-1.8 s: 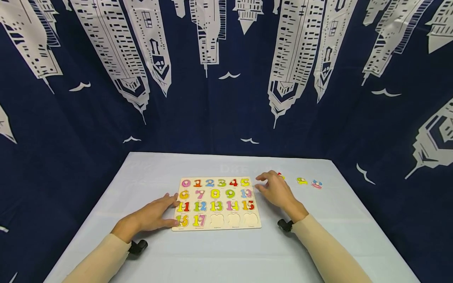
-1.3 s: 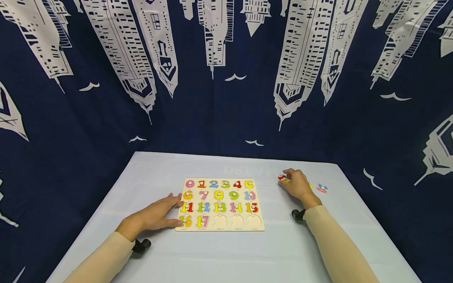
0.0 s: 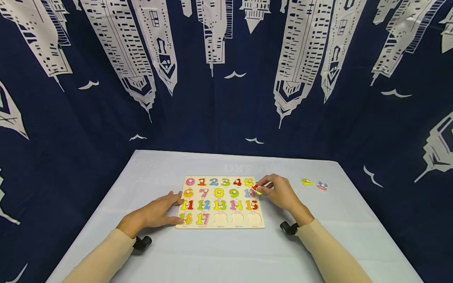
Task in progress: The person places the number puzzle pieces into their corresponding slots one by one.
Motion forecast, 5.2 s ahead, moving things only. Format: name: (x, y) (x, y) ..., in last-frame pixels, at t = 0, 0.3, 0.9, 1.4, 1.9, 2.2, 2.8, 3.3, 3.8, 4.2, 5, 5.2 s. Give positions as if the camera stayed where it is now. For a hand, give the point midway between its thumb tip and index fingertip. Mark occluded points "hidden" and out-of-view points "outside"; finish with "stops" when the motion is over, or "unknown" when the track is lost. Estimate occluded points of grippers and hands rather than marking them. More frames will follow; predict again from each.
red and yellow number 18 puzzle piece: (257, 189) (241, 202) (220, 219) stops
yellow and green number 19 puzzle piece: (307, 182) (307, 182) (307, 182) (307, 182) (307, 182) (307, 182) (307, 183) (307, 183) (305, 188) (299, 191) (272, 195) (264, 199)
right hand: (262, 189) (246, 201) (226, 218) (223, 218) (227, 217) (244, 204) (294, 179) (310, 183) (309, 186) (304, 190) (276, 195) (269, 199)

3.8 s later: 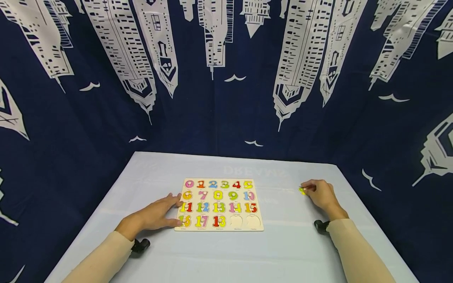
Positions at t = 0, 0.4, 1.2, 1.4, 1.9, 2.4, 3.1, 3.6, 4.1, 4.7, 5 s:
yellow and green number 19 puzzle piece: (304, 190) (298, 194) (271, 197) (263, 202) (243, 212) (236, 221) stops
right hand: (308, 189) (303, 193) (275, 198) (268, 202) (248, 216) (242, 222) (241, 221) (249, 216) (279, 199) (318, 188) (321, 190)

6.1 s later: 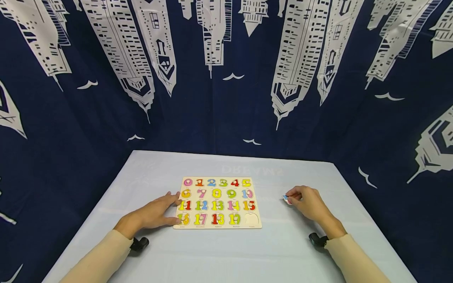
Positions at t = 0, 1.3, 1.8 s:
blue and pink number 20 puzzle piece: (288, 199) (251, 219) hidden
right hand: (291, 198) (255, 219) unknown

